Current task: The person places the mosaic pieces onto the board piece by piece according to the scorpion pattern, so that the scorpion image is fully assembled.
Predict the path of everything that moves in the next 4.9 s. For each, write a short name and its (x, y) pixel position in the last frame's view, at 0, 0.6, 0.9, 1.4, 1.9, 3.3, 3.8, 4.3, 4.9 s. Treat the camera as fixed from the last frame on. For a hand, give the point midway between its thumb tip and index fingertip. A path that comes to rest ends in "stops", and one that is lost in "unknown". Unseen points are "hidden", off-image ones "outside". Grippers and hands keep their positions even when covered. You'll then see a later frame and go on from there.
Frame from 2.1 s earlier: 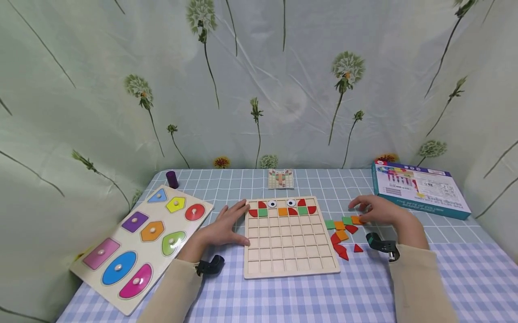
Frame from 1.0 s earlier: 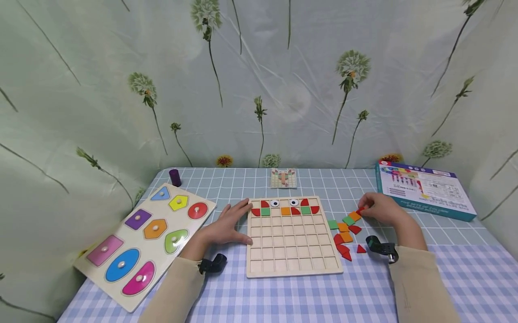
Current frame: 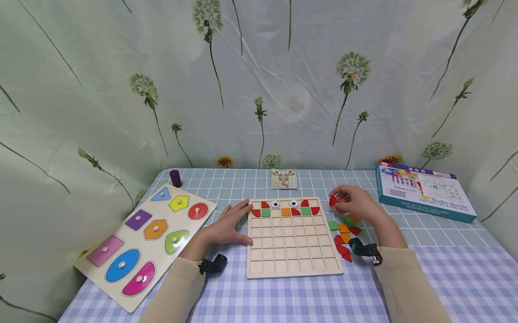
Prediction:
red quarter-circle mosaic piece: (333, 201) (315, 199) (304, 203) (290, 207) (280, 206) (277, 213) stops
right hand: (331, 202) (314, 199) (303, 203) (289, 207) (279, 206) (274, 212) (273, 213) (286, 211) (316, 211)

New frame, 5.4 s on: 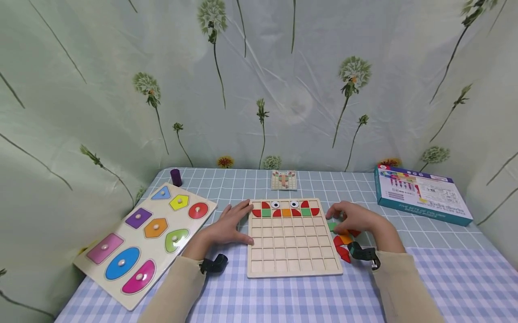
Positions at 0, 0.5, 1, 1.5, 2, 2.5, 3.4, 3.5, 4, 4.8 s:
green square mosaic piece: (332, 226) (332, 223) (330, 220) (321, 210) (309, 210) (294, 214) (281, 221) (280, 220) stops
right hand: (329, 227) (330, 228) (328, 223) (319, 213) (307, 212) (292, 216) (281, 222) (281, 223) (278, 224) (287, 222)

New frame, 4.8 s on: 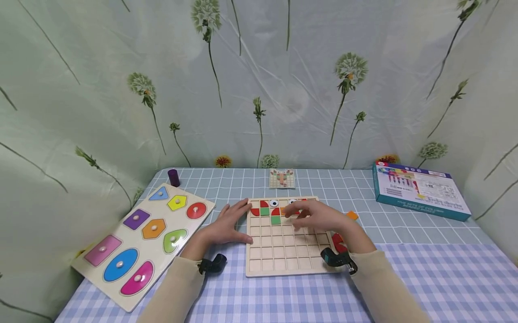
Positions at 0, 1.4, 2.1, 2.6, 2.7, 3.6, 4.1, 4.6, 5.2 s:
green square mosaic piece: (347, 221) (347, 221) (342, 216) (335, 213) (333, 212) (309, 216) (306, 217) stops
right hand: (286, 221) (343, 220) (339, 220) (332, 212) (330, 211) (308, 214) (304, 216) stops

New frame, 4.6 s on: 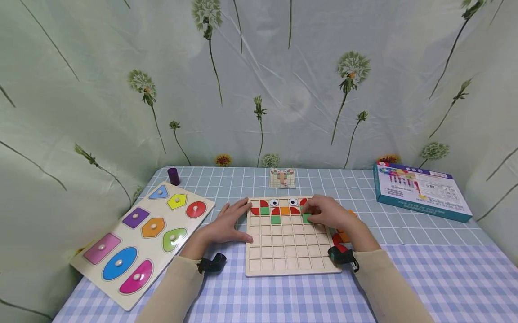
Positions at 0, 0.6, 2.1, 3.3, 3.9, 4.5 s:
orange square mosaic piece: (352, 214) (352, 214) (352, 214) hidden (348, 212) (342, 207)
right hand: (303, 218) (304, 219) (299, 216) (330, 205) (344, 217) (337, 210)

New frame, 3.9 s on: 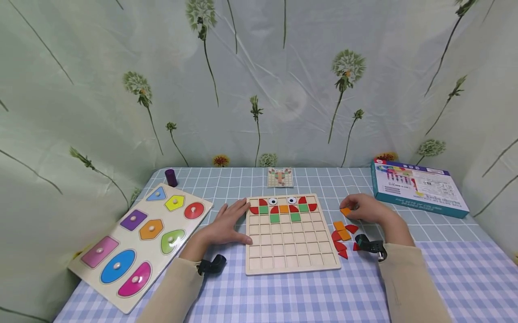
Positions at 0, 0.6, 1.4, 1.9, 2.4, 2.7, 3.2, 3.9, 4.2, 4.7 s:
orange square mosaic piece: (346, 211) (339, 205) (300, 209) (290, 214) (286, 216) stops
right hand: (342, 215) (335, 208) (297, 211) (288, 216) (285, 218) (284, 219) (284, 220) (321, 214) (333, 220) (346, 228)

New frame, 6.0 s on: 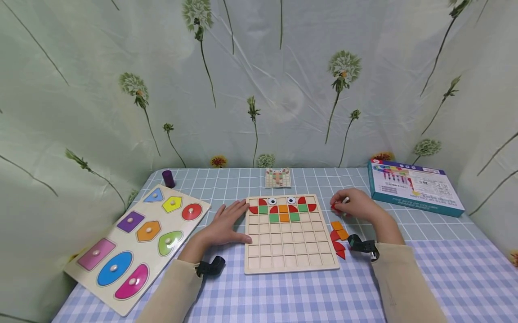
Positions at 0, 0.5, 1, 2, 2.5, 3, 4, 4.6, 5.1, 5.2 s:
red quarter-circle mosaic piece: (333, 206) (323, 202) (305, 207) (280, 221) (276, 225) stops
right hand: (331, 208) (317, 203) (301, 206) (277, 219) (272, 224) (270, 227) (289, 222) (309, 219) (320, 220) (321, 222)

